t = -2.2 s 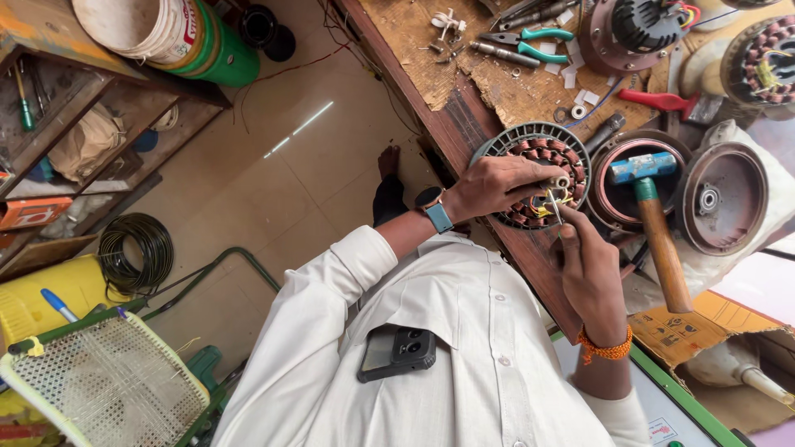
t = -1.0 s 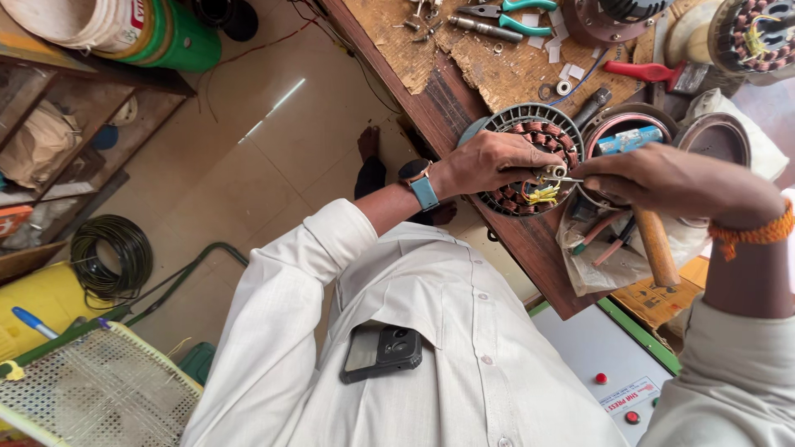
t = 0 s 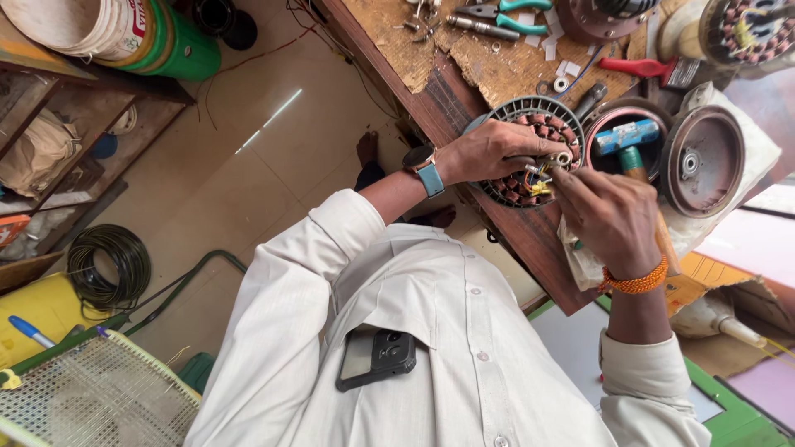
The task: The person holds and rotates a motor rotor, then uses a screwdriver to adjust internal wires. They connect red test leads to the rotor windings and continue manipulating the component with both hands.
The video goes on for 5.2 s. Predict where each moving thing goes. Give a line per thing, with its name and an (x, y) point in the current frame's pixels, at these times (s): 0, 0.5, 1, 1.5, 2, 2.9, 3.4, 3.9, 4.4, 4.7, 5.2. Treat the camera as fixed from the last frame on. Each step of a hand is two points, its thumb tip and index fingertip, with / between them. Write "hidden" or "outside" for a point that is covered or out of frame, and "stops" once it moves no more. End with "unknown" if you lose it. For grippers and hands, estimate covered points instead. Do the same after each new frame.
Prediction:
copper-wound motor rotor with shaft: (534, 159) (533, 159) (531, 160) (528, 160) (526, 159) (518, 158) (520, 157) (522, 161) stops
small green-handled screwdriver: (562, 181) (557, 189) (552, 196) (548, 202) (536, 196) (536, 180) (442, 257) (533, 212) (534, 197) stops
left hand: (541, 169)/(578, 149) (535, 168)/(566, 146) (517, 191)/(543, 144) (519, 157)/(523, 140) (515, 154)/(515, 137) (490, 157)/(510, 135) (511, 161)/(520, 140) (487, 179)/(503, 176) (485, 175)/(495, 169) (489, 177)/(499, 170) (474, 151)/(472, 151)
right hand: (550, 195)/(555, 172) (511, 200)/(505, 200) (579, 197)/(574, 188) (527, 186)/(532, 175) (518, 181)/(518, 183) (506, 168)/(514, 173) (454, 244)/(463, 243) (523, 208)/(539, 192) (540, 202)/(540, 194) (544, 212)/(542, 203) (521, 167)/(535, 163)

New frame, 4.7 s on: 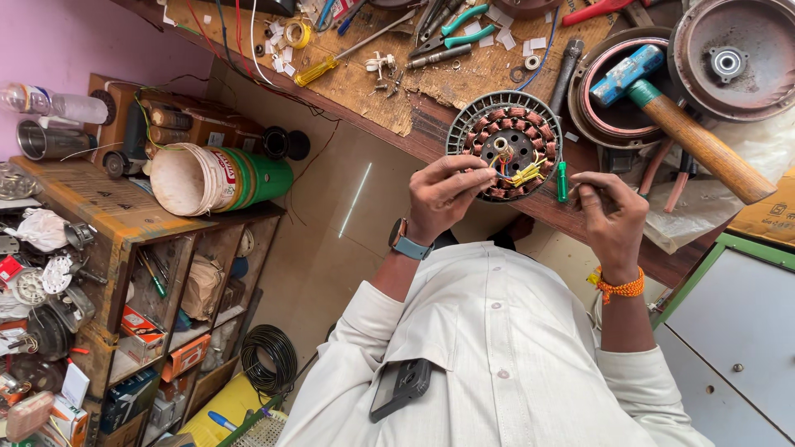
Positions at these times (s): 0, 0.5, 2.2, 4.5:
red test leads: (293, 189) (293, 189) hidden (222, 36)
left hand: (488, 178)/(490, 169) (478, 159)/(479, 159) (264, 86)/(266, 86) (224, 16)/outside
right hand: (582, 185)/(576, 177) (515, 156)/(526, 147) (626, 191)/(609, 195) (574, 338)/(572, 337)

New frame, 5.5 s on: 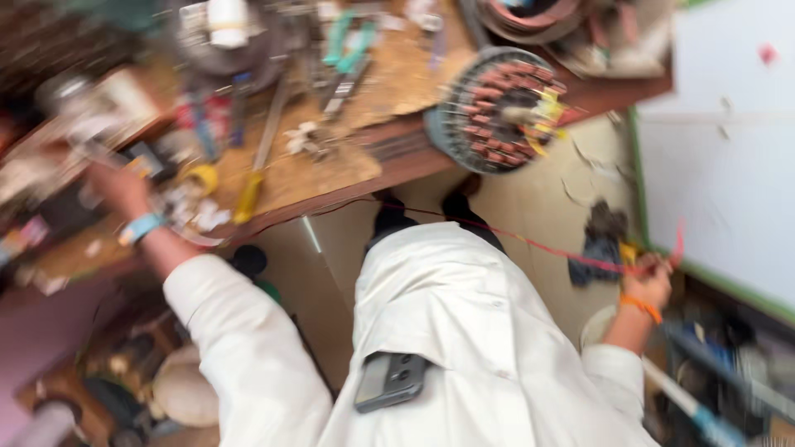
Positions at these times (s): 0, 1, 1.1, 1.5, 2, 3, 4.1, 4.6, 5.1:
red test leads: (627, 267) (576, 177) (576, 187) (598, 179) (539, 197) (543, 190) (560, 183) (565, 181) (560, 189)
left hand: (107, 125)/(79, 87) (575, 188)/(578, 152) (561, 176)/(565, 155) (499, 195)/(502, 170) (474, 169)/(475, 160) (494, 182)/(488, 165) (514, 151)/(511, 146) (507, 154)/(504, 149) (500, 160)/(497, 156)
right hand: (684, 239)/(679, 238) (583, 193)/(587, 185) (575, 184)/(578, 176) (670, 74)/(650, 80) (585, 124)/(579, 101) (573, 122)/(565, 101) (580, 119)/(571, 99) (588, 126)/(580, 108) (584, 146)/(574, 135)

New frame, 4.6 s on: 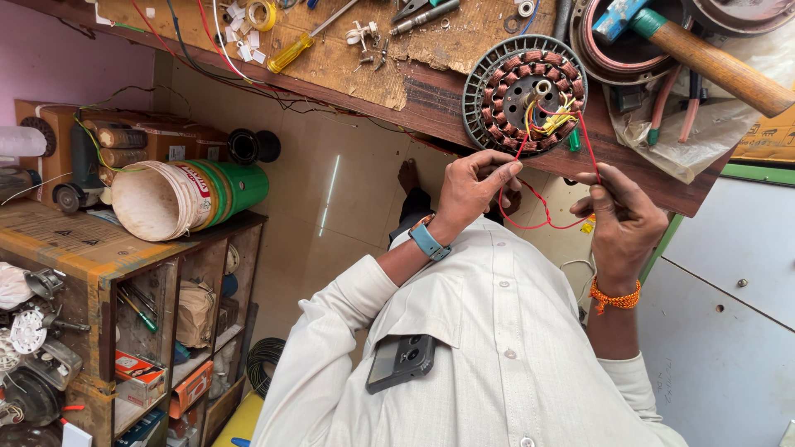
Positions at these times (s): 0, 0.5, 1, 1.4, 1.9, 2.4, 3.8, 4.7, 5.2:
copper-wound motor rotor with shaft: (533, 99) (533, 99) (533, 99) (533, 99) (533, 99) (533, 99) (533, 99) (536, 107) (595, 131)
red test leads: (548, 222) (539, 227) (542, 226) (535, 221) (536, 204) (509, 184) (337, 136) (346, 141) (347, 136)
left hand: (516, 166)/(517, 165) (507, 169)/(509, 167) (506, 169)/(508, 167) (491, 164)/(494, 164) (480, 186)/(490, 190) (510, 219)/(523, 212) (309, 125)/(331, 119) (325, 135)/(346, 127) (326, 129)/(348, 123)
right hand: (597, 185)/(601, 165) (582, 201)/(581, 185) (594, 191)/(598, 172) (612, 176)/(619, 158) (622, 190)/(635, 175) (513, 212)/(533, 208) (629, 148)/(626, 145) (557, 101)/(557, 92) (620, 132)/(596, 101)

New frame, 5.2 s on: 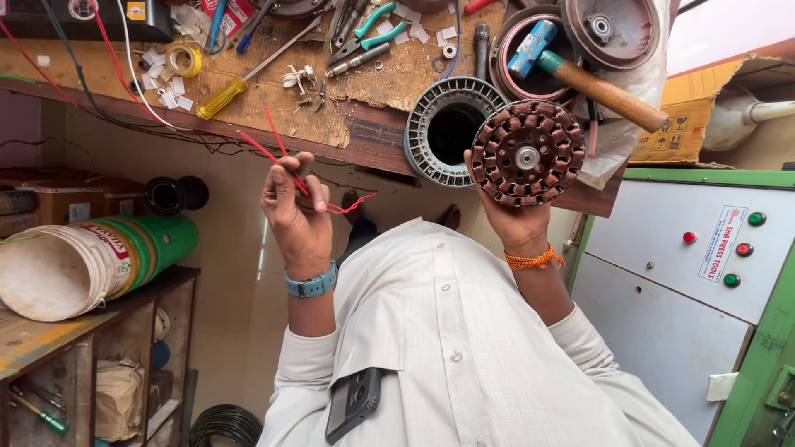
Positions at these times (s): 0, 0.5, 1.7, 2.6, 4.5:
copper-wound motor rotor with shaft: (527, 154) (541, 171) (481, 152) (429, 154) (479, 159)
red test leads: (296, 178) (315, 168) (341, 148) (359, 157) hidden
left hand: (273, 173)/(295, 165) (297, 164)/(320, 157) (336, 143)/(354, 147) (354, 142)/(371, 143) (499, 177)/(472, 105)
right hand: (542, 152)/(519, 127) (548, 169)/(529, 151) (515, 117)/(492, 126) (497, 132)/(489, 108) unknown

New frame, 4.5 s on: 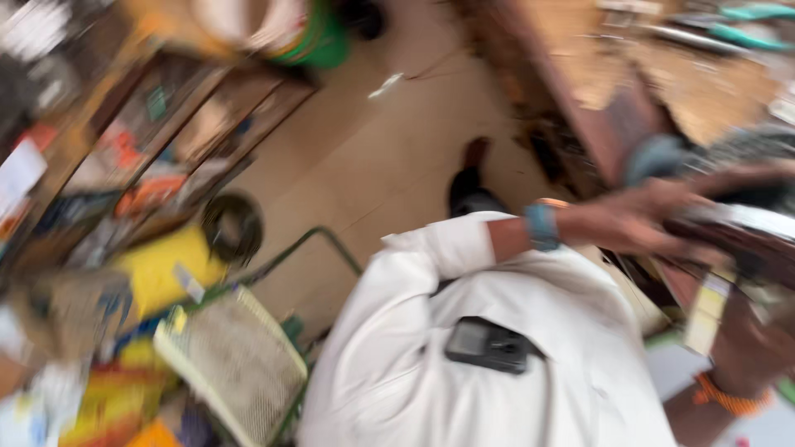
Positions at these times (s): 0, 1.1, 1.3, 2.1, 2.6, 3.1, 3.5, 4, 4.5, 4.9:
copper-wound motor rotor with shaft: (743, 242) (701, 257) (684, 251) (669, 236) (704, 209) (697, 216) (711, 218) (715, 217) (692, 204) (684, 208)
left hand: (726, 269)/(784, 187) (628, 286)/(734, 206) (613, 282)/(702, 216) (617, 257)/(665, 227) (657, 225)/(717, 205) (663, 233)/(714, 203) (630, 174)/(659, 149) (643, 192)/(683, 164) (648, 212)/(695, 193) (630, 206)/(692, 181)

